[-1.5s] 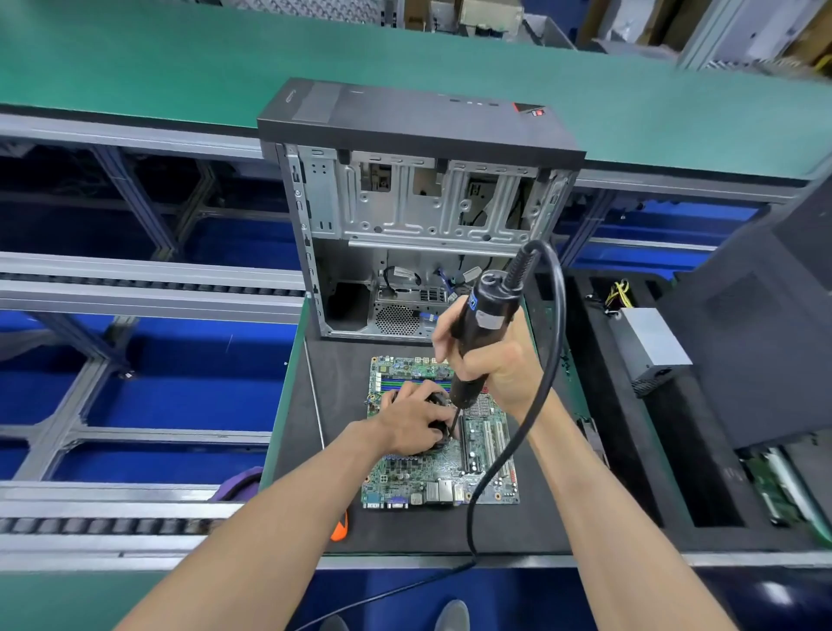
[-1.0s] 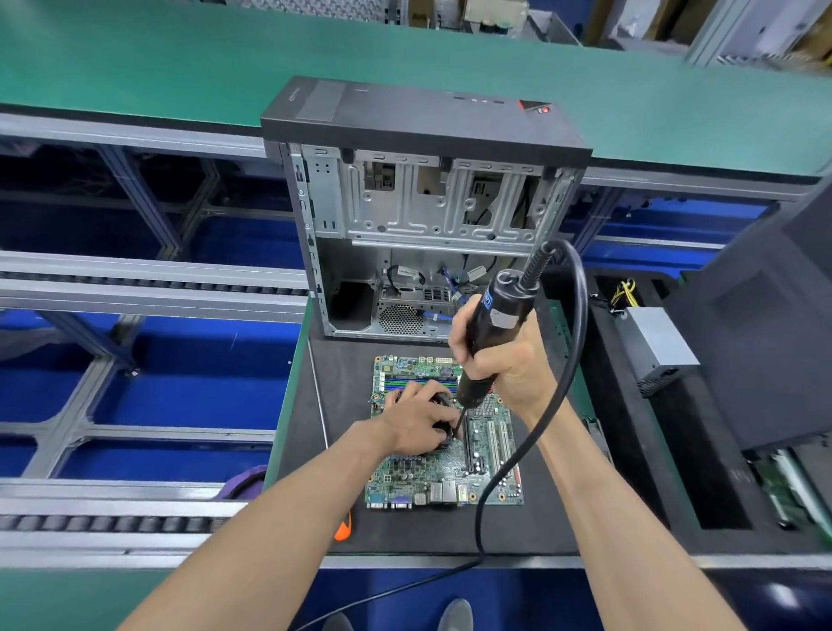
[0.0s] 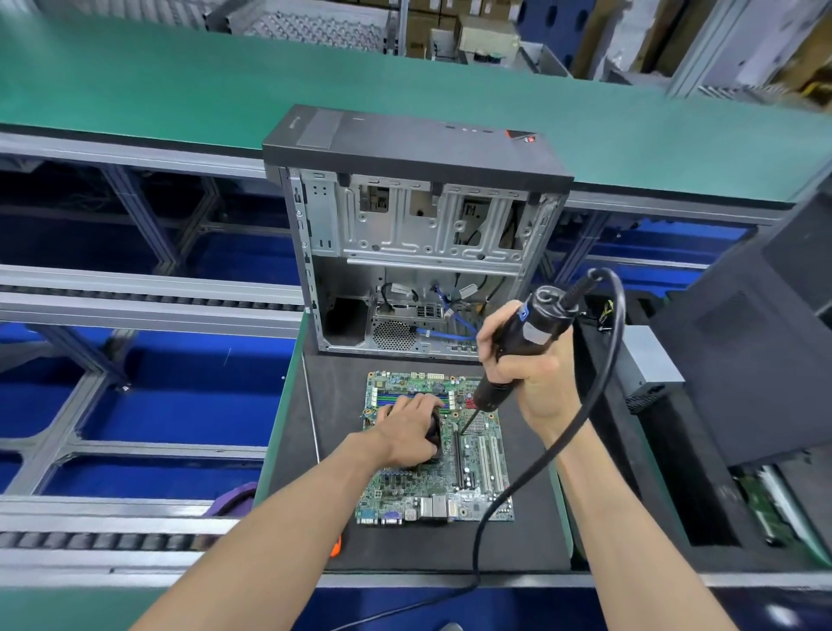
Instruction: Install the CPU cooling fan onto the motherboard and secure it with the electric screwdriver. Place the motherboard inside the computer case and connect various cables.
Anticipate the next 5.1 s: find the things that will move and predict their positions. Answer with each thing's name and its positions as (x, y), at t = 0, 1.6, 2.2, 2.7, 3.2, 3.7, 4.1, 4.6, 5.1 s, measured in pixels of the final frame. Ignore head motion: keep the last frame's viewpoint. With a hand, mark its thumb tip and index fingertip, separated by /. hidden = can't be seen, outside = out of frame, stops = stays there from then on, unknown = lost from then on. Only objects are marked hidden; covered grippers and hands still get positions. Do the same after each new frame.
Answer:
black electric screwdriver: (520, 345) (371, 501) (287, 510) (303, 507) (304, 505) (312, 477) stops
green motherboard with CPU fan: (435, 448) (435, 448) (435, 448) (435, 448) (435, 448) (435, 448) (462, 441) (479, 432) (483, 426)
left hand: (427, 444)/(442, 404) (384, 420)/(392, 431) (299, 451)/(256, 423) (301, 445)/(275, 417) (312, 444)/(274, 412) (376, 407)/(343, 382) (441, 421)/(397, 389) (445, 411)/(409, 368) (448, 403)/(408, 365)
right hand: (492, 371)/(479, 341) (418, 518)/(366, 488) (422, 446)/(412, 395) (421, 452)/(411, 395) (410, 460)/(407, 395) (415, 465)/(416, 401) (440, 460)/(434, 394) (540, 389)/(567, 373) (510, 433)/(512, 413)

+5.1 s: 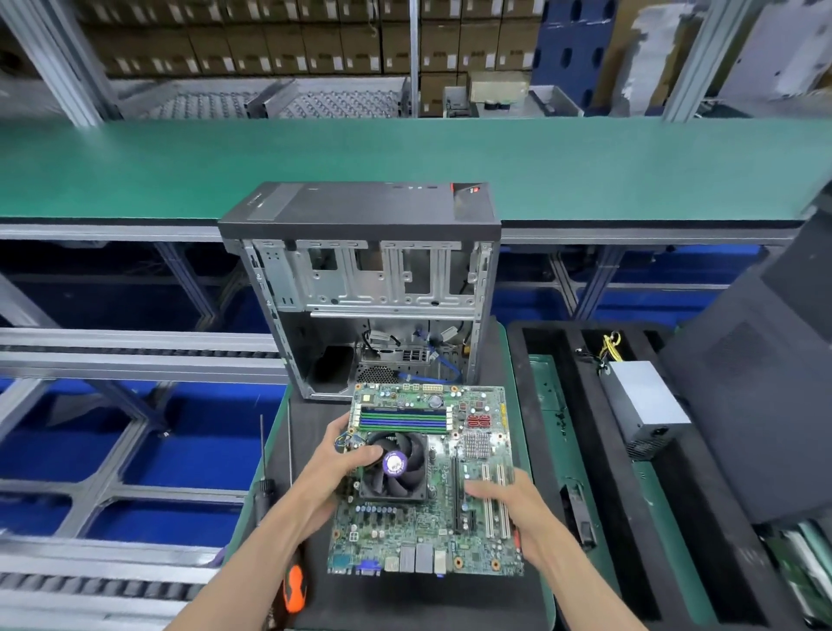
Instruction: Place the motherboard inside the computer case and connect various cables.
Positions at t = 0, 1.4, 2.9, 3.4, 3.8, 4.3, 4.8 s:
green motherboard with CPU fan: (429, 477) (413, 453) (429, 414) (430, 378) (423, 371) (416, 365) (417, 374)
open desktop computer case: (370, 297) (383, 307) (414, 355) stops
left hand: (387, 453)/(366, 413) (384, 285)/(392, 288) (410, 311)/(407, 320) (404, 295)/(400, 311) (402, 302)/(400, 302) (380, 329)/(368, 319) (390, 340)/(329, 365)
right hand: (456, 485)/(481, 462) (444, 454)/(473, 441) (454, 398)/(495, 388) (448, 374)/(462, 372) (443, 367)/(451, 366) (442, 364)/(455, 363) (445, 372)/(471, 361)

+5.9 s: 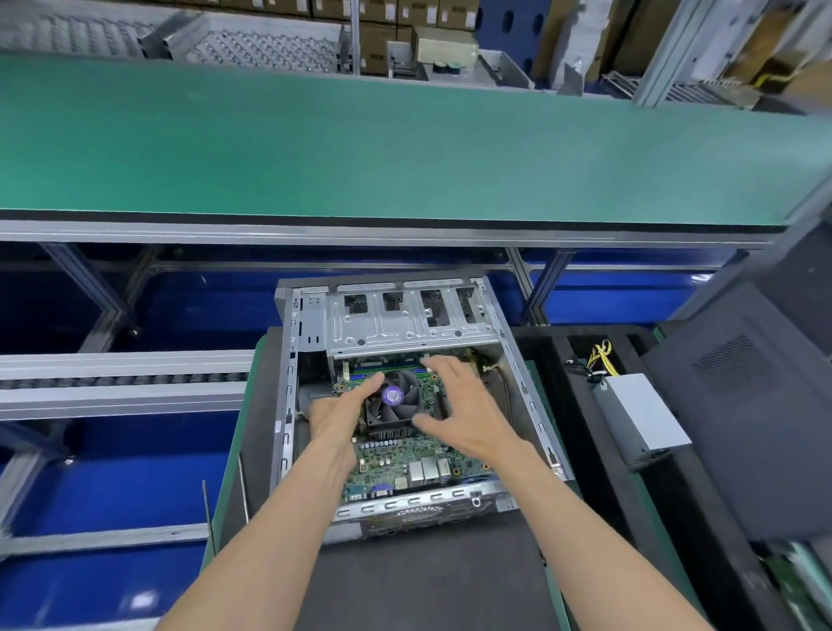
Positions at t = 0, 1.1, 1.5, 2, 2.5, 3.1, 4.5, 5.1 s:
green motherboard with CPU fan: (413, 427) (437, 421) (437, 420) (431, 416) stops
black cable with white tag: hidden (318, 419) (341, 418) (335, 420) (346, 426) (367, 426) (328, 422) (328, 422)
left hand: (385, 373)/(368, 400) (358, 406)/(366, 447) (346, 431)/(349, 432) (331, 425)/(336, 440) (357, 429)/(370, 438) (358, 440)/(380, 435) (385, 456)/(387, 457) (388, 457)/(388, 460)
right hand: (412, 412)/(423, 357) (427, 425)/(422, 366) (427, 423)/(421, 364) (420, 414)/(416, 361) (420, 416)/(413, 366) (419, 417)/(414, 364) (425, 422)/(414, 371) (423, 424)/(416, 370)

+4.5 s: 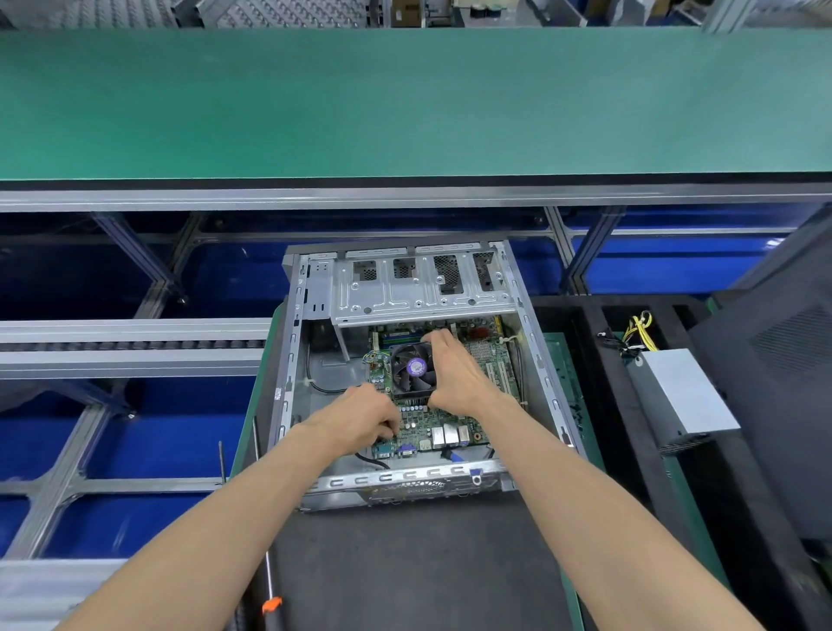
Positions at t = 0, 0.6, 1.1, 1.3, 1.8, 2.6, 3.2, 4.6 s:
blue SATA cable: (454, 455) (454, 455) (454, 455) (454, 455) (454, 455) (454, 455) (454, 455) (410, 375)
left hand: (391, 428)/(394, 428) (394, 429)/(394, 431) (383, 438)/(404, 404) (384, 436)/(402, 404) (385, 432)/(402, 406) (388, 432)/(394, 420) (355, 377)/(370, 368) (387, 340)/(392, 362)

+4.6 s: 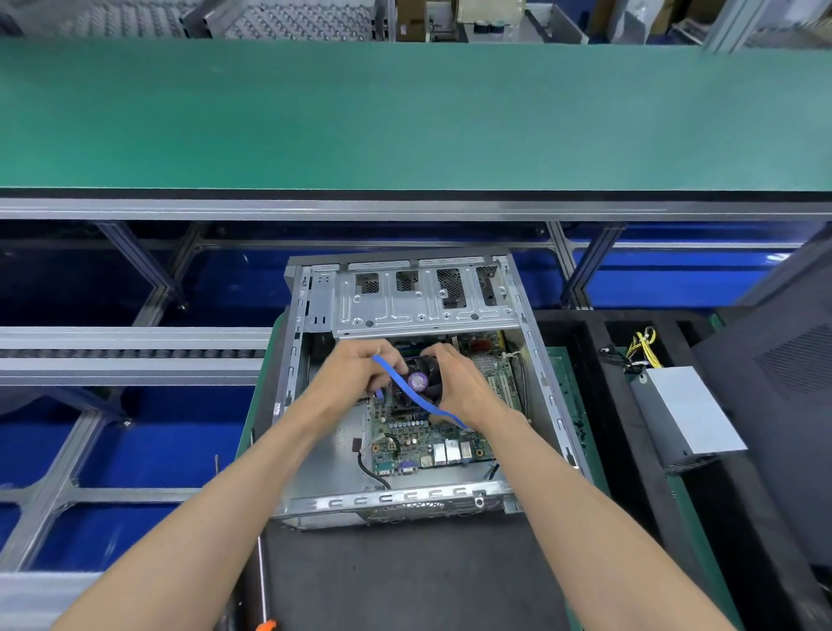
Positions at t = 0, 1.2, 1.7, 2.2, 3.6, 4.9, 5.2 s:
blue SATA cable: (413, 394) (596, 413) (596, 413) hidden hidden hidden hidden
black cable with white tag: (332, 405) (332, 405) (340, 390) (347, 375) (338, 466) (343, 434) (354, 435)
left hand: (389, 355)/(393, 377) (415, 334)/(434, 332) (345, 404)/(350, 382) (331, 376)/(350, 377) (334, 380)/(340, 391) (325, 464)/(327, 470) (359, 489)/(341, 490)
right hand: (426, 415)/(425, 356) (428, 420)/(426, 358) (431, 420)/(426, 357) (440, 400)/(437, 350) stops

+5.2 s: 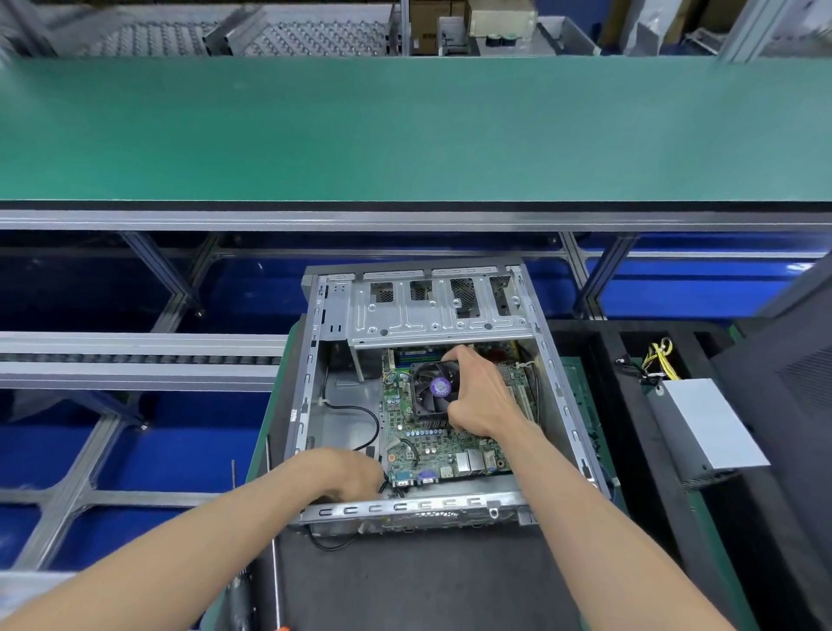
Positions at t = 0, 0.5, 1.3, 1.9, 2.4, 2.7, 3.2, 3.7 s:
black cable with white tag: (368, 442) (368, 419) (329, 497) (330, 498) (331, 563) (335, 566) (335, 567) (337, 554)
left hand: (372, 497)/(355, 498) (380, 435)/(359, 452) (354, 399)/(373, 394) (359, 408)/(350, 390) (343, 481)/(354, 496) (361, 490)/(370, 498) (356, 511)/(363, 521) (371, 472)/(377, 491)
right hand: (455, 411)/(446, 365) (454, 413)/(445, 365) (449, 428)/(444, 373) (451, 424)/(446, 371) (451, 426)/(446, 374) (452, 430)/(446, 375) (454, 432)/(446, 374) (452, 441)/(442, 375)

